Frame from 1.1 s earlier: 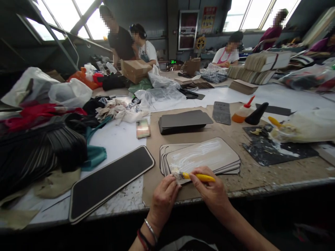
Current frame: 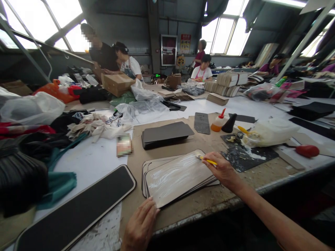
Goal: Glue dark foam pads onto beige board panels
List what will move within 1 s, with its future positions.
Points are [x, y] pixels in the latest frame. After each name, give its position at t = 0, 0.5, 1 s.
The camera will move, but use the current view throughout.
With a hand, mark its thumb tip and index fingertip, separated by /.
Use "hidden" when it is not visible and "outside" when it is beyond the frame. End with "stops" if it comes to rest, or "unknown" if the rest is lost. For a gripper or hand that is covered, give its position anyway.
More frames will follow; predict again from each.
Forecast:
yellow-handled glue brush: [208, 161] [176, 174] [194, 192]
right hand: [205, 160]/[203, 160] [174, 177]/[172, 179] [192, 193]/[190, 191]

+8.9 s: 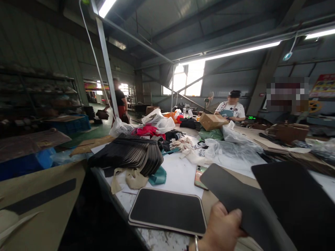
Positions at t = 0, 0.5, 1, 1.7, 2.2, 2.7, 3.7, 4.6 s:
dark foam pad: [246, 206] [258, 238] outside outside outside outside outside outside

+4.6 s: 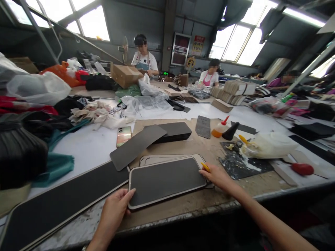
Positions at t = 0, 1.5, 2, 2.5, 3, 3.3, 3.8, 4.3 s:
yellow-handled glue brush: [206, 168] [203, 166] [202, 166] [202, 166] [204, 164] [203, 165] [211, 160] [174, 159]
beige board panel: [167, 182] [167, 180] [168, 179] [166, 178] [168, 175] [167, 176] [167, 172] [116, 188]
dark foam pad: [167, 181] [166, 181] [165, 181] [164, 179] [169, 176] [166, 178] [166, 173] [125, 183]
left hand: [137, 188]/[133, 199] [135, 190]/[133, 196] [138, 191]/[134, 194] [139, 187]/[134, 191] [138, 179]/[136, 190] [139, 183]/[136, 188] [131, 181]/[130, 185] [66, 207]/[73, 210]
right hand: [201, 171]/[203, 173] [198, 170]/[201, 172] [197, 170]/[200, 172] [196, 172]/[202, 172] [196, 169]/[200, 173] [197, 168]/[198, 172] [200, 162]/[203, 167] [156, 166]/[164, 169]

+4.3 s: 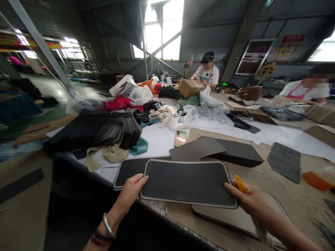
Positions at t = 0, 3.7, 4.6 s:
yellow-handled glue brush: [242, 185] outside [320, 218]
beige board panel: [187, 183] [146, 173] [146, 173]
dark foam pad: [187, 182] [147, 172] [147, 172]
left hand: [151, 177]/[150, 181] [206, 222]/[214, 219] [206, 219]/[211, 213]
right hand: [217, 182]/[225, 190] outside [316, 209]/[319, 216]

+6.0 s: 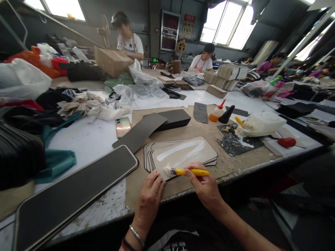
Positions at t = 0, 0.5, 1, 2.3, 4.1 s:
yellow-handled glue brush: [187, 172] [188, 162] [189, 151] [197, 155] [227, 136]
right hand: [189, 170]/[187, 171] [189, 161]/[188, 161] [187, 148]/[186, 150] [194, 155]/[194, 156] [228, 133]/[226, 135]

